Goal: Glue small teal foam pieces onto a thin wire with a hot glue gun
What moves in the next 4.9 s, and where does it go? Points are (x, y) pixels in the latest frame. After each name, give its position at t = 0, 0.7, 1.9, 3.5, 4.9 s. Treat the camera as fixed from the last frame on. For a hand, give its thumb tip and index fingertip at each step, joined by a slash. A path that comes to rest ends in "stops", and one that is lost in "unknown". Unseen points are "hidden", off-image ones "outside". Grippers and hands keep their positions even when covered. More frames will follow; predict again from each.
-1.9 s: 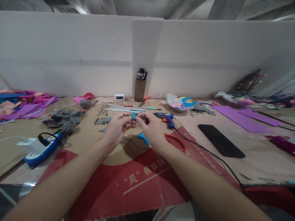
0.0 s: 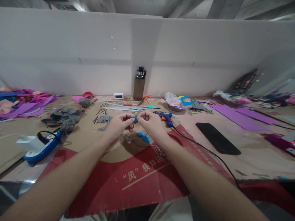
small teal foam piece with gray strand: (136, 119) (135, 118) (131, 116) (123, 111) (123, 112)
blue hot glue gun: (166, 116) (166, 116) (166, 116) (162, 108) (141, 109)
left hand: (137, 119)/(135, 120) (134, 117)/(134, 119) (131, 115)/(130, 116) (124, 111)/(122, 112) (123, 112)/(121, 114)
right hand: (137, 117)/(138, 119) (137, 117)/(137, 118) (138, 118)/(138, 121) (161, 114)/(161, 112) (141, 119)/(139, 108)

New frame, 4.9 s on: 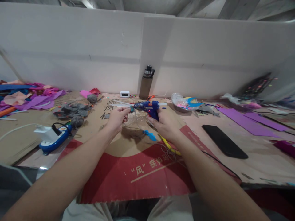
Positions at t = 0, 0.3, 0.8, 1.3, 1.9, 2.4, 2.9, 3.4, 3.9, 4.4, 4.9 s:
small teal foam piece with gray strand: (132, 109) (132, 109) (132, 109) (129, 107) (135, 110) (137, 109) (140, 111) (143, 113) (144, 114) (144, 121) (143, 116)
blue hot glue gun: (150, 107) (151, 107) (148, 109) (156, 109) (155, 114) hidden hidden hidden hidden hidden hidden
left hand: (132, 109)/(129, 111) (132, 109)/(129, 111) (131, 109)/(130, 110) (130, 106)/(127, 108) (135, 110)/(132, 111) (137, 110)/(135, 111) (140, 111)/(138, 113) (144, 114)/(140, 114) (147, 117)/(141, 116) (144, 116)/(143, 120) (143, 114)/(139, 116)
right hand: (149, 117)/(147, 106) (149, 116)/(147, 106) (150, 118)/(147, 112) (155, 116)/(156, 117) (155, 116)/(156, 117) (146, 111)/(150, 109) (146, 112)/(146, 113) (147, 110)/(148, 117) (147, 110)/(147, 115) (145, 116)/(148, 121) (148, 114)/(148, 115)

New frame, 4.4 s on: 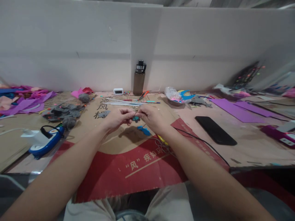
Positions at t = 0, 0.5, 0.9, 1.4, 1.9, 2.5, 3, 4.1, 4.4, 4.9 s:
small teal foam piece with gray strand: (136, 118) (135, 113) (134, 111) (135, 110) (134, 109) (134, 108) (134, 107) (138, 109) (138, 109) (136, 111)
left hand: (136, 113)/(136, 116) (135, 111)/(131, 113) (134, 111)/(130, 112) (136, 111)/(132, 110) (135, 110)/(135, 108) (136, 110)/(131, 111) (137, 111)/(132, 111) (142, 112)/(139, 115) (141, 112)/(140, 115) (137, 110)/(135, 112)
right hand: (136, 112)/(140, 117) (140, 111)/(140, 112) (139, 109)/(141, 114) (139, 107)/(140, 116) (139, 106)/(141, 116) (140, 107)/(141, 112) (142, 106)/(144, 111) (141, 106)/(145, 113) (140, 107)/(144, 113) (139, 106)/(140, 111)

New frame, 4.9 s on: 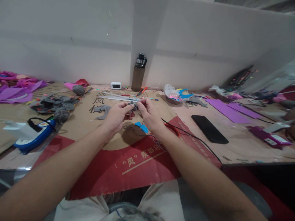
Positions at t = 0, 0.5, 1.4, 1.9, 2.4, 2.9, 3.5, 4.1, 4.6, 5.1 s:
small teal foam piece with gray strand: (135, 106) (135, 106) (134, 109) (137, 110) (134, 112) (131, 111) (132, 108) (131, 107) (137, 108) (137, 109)
right hand: (139, 102)/(139, 107) (137, 104)/(139, 105) (138, 106)/(138, 108) (139, 105)/(139, 107) (137, 108)/(137, 109) (136, 112)/(133, 116) (137, 111)/(131, 110) (138, 110)/(132, 108) (141, 105)/(141, 107) (142, 104)/(142, 104)

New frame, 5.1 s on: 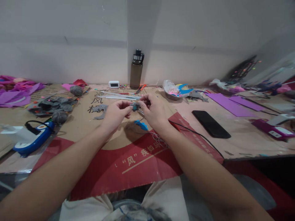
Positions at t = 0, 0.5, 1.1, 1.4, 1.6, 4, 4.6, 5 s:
small teal foam piece with gray strand: (136, 107) (134, 105) (134, 106) (128, 105) (125, 103) (118, 97) (114, 92) (114, 93)
blue hot glue gun: hidden hidden hidden hidden hidden hidden (153, 84) (146, 88)
left hand: (135, 107)/(133, 106) (133, 105)/(130, 104) (134, 106)/(132, 106) (129, 104)/(127, 105) (125, 103)/(123, 104) (117, 96)/(116, 97) (113, 91)/(111, 91) (114, 92)/(111, 93)
right hand: (140, 102)/(140, 102) (139, 104)/(139, 103) (137, 106)/(133, 106) (135, 107)/(132, 105) (135, 107)/(132, 108) unknown

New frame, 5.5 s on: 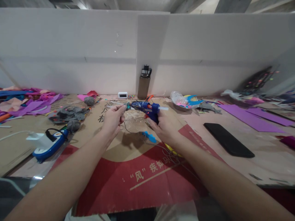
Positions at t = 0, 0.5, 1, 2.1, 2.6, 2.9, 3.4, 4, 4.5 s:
small teal foam piece with gray strand: (128, 106) (129, 108) (129, 108) (124, 106) (136, 110) (140, 113) (128, 106) (128, 107) (133, 108)
blue hot glue gun: (149, 107) (148, 109) (148, 109) (160, 108) (167, 117) stops
left hand: (128, 105)/(126, 108) (129, 106)/(127, 109) (128, 106)/(127, 109) (124, 105)/(122, 106) (135, 109)/(134, 111) (139, 112)/(137, 114) (126, 106)/(124, 109) (127, 107)/(126, 107) (130, 109)/(129, 108)
right hand: (149, 119)/(146, 113) (149, 120)/(147, 113) (149, 120)/(147, 114) (158, 114)/(160, 114) (141, 115)/(142, 113) (144, 114)/(144, 116) (133, 144)/(135, 149) (139, 161)/(140, 170) (132, 111)/(137, 109)

